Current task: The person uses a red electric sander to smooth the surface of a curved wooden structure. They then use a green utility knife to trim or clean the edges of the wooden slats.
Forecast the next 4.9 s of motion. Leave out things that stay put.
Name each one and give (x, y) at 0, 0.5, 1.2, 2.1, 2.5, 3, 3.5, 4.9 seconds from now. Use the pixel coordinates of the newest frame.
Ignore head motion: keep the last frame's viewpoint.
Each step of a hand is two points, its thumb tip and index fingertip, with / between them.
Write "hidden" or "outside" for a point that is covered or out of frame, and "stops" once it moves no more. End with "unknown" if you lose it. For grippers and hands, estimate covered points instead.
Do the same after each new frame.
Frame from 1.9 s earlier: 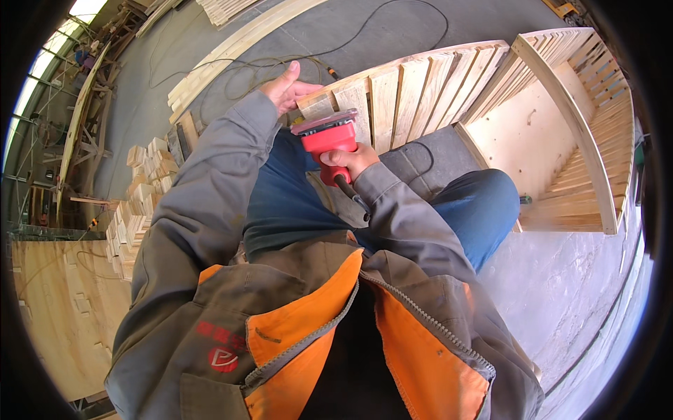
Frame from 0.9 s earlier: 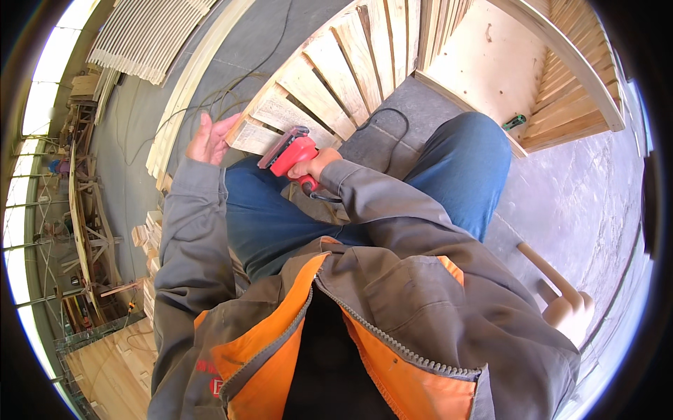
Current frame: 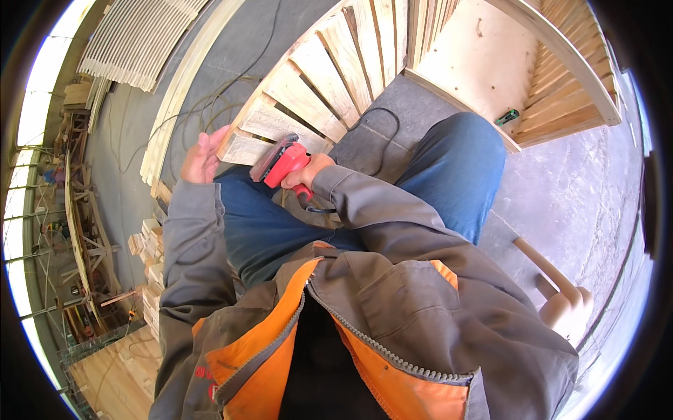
red electric sander: (286, 164) (296, 158) (308, 166) hidden hidden hidden hidden (321, 175)
hinged slatted wooden door: (319, 85) (318, 86) (305, 91) (306, 94) (306, 94) (306, 95) (303, 91) (329, 67)
left hand: (198, 135)/(228, 130) (198, 132)/(228, 127) (210, 139)/(220, 126) (234, 153)/(225, 133) (228, 153)/(226, 132) stops
right hand: (286, 184)/(293, 179) (294, 175)/(304, 173) (305, 179)/(316, 176) (319, 184)/(324, 172) (322, 188)/(327, 177) unknown

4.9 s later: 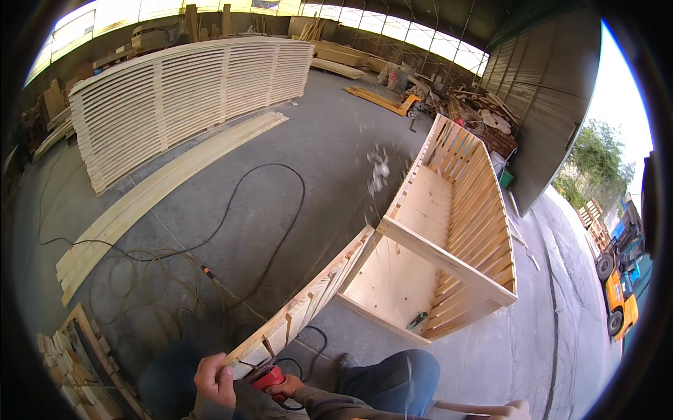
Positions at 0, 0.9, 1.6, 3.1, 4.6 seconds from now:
red electric sander: (268, 378) (260, 365) (261, 351) (329, 332) (280, 370)
hinged slatted wooden door: (305, 307) (289, 301) (271, 298) (280, 288) (280, 288)
left hand: (230, 368)/(226, 356) (202, 348)/(199, 337) (183, 334)/(180, 324) (255, 387)/(245, 370) (293, 396)/(293, 380)
right hand: (269, 389)/(271, 384) (264, 380)/(267, 370) (260, 366)/(265, 363) (327, 338)/(325, 337) (298, 374)/(301, 365)

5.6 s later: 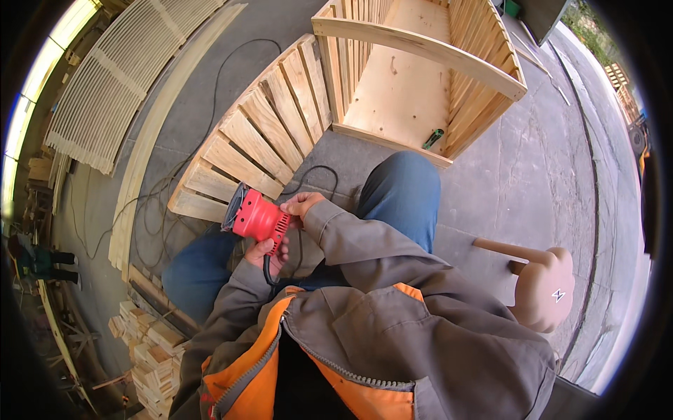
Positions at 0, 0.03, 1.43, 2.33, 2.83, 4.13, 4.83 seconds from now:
red electric sander: (256, 217) (256, 218) (253, 222) (268, 210) (286, 186) (420, 108) (395, 104)
left hand: (266, 240)/(279, 229) (266, 240)/(279, 229) (267, 244)/(276, 229) (284, 231)/(284, 217) (293, 234)/(279, 209) (173, 190)/(163, 182) (237, 105)/(222, 90)
right hand: (279, 204)/(283, 208) (280, 204)/(283, 207) (275, 214)/(285, 212) (278, 215)/(268, 206) (308, 180)/(292, 175) (443, 103)/(430, 103) (416, 95)/(409, 99)

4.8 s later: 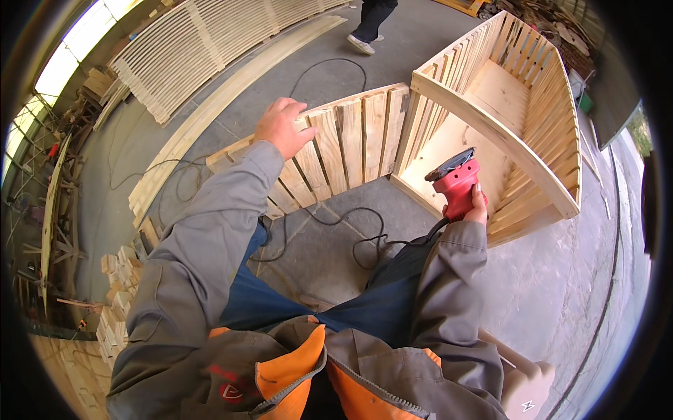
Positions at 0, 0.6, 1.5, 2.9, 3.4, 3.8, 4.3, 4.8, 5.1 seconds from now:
red electric sander: (457, 184) (462, 191) (466, 194) (465, 194) (467, 197) (466, 195) (465, 195) (470, 197) (474, 198)
hinged slatted wooden door: (321, 150) (322, 148) (322, 146) (318, 145) (319, 146) (320, 151) (319, 145) (324, 141) (326, 137)
left hand: (312, 128)/(302, 107) (333, 112)/(328, 109) (316, 89)/(313, 90) (326, 100)/(326, 101) (312, 82)/(309, 85) (356, 104)/(348, 93) (357, 99)/(352, 96) (353, 88)/(349, 92) (347, 82)/(343, 82)
right hand: (480, 183)/(472, 183) (479, 191)/(474, 189) (483, 195)/(477, 194) (482, 197)/(478, 195) (483, 199)/(480, 198) (481, 197)/(479, 197) (481, 199)/(478, 197) (485, 203)/(480, 199) (490, 202)/(486, 200)

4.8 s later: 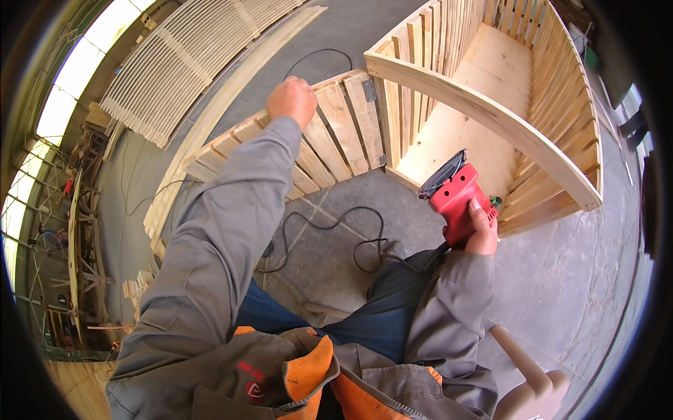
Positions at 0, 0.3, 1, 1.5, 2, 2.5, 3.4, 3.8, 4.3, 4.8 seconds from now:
red electric sander: (457, 196) (463, 197) (565, 240) (476, 315) (465, 322) (463, 309) (463, 309) (463, 309) hidden hidden
green and black utility knife: (494, 202) (494, 202) (494, 202) (494, 202) (494, 202) (494, 202) (494, 202) (492, 197) (404, 188) (259, 270)
left hand: (307, 89)/(305, 94) (300, 84)/(297, 84) (209, 175)/(206, 169) (206, 207)/(204, 201) (241, 224)/(242, 216) (258, 237)/(259, 227) (291, 260)/(291, 251) (297, 257)/(298, 248) (315, 241)/(316, 206) (300, 264)/(293, 243)
right hand: (475, 202)/(473, 195) (482, 201)/(480, 195) (570, 253)/(575, 235) (484, 317)/(484, 318) (473, 327)/(470, 321) (488, 289)/(491, 296) (473, 212)/(483, 210) (480, 201)/(491, 199) (423, 208)/(423, 196) (291, 261)/(288, 252)

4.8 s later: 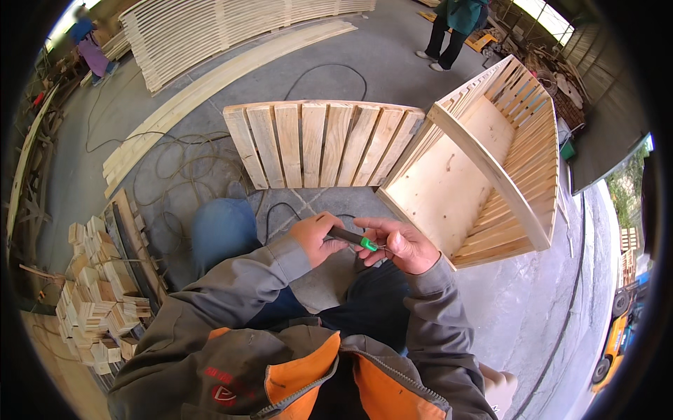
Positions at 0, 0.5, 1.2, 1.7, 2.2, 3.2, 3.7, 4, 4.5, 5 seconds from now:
green and black utility knife: (354, 238) (365, 214) (382, 153) (379, 145) (382, 143) (384, 142) (387, 137) (393, 135) (404, 149) (407, 146)
left hand: (342, 246)/(339, 226) (356, 249)/(357, 242) (314, 122)/(307, 98) (314, 124)/(311, 102) (313, 126)/(311, 102) (312, 129)/(310, 103) (311, 130)/(310, 102) (311, 130)/(310, 102) (310, 129)/(309, 102) (306, 128)/(308, 101)
right hand: (394, 233)/(360, 230) (355, 218)/(351, 213) (387, 144)/(375, 153) (384, 135)/(372, 144) (385, 133)/(375, 142) (385, 131)/(376, 142) (390, 126)/(379, 136) (393, 125)/(389, 136) (406, 139)/(398, 148) (409, 137)/(401, 145)

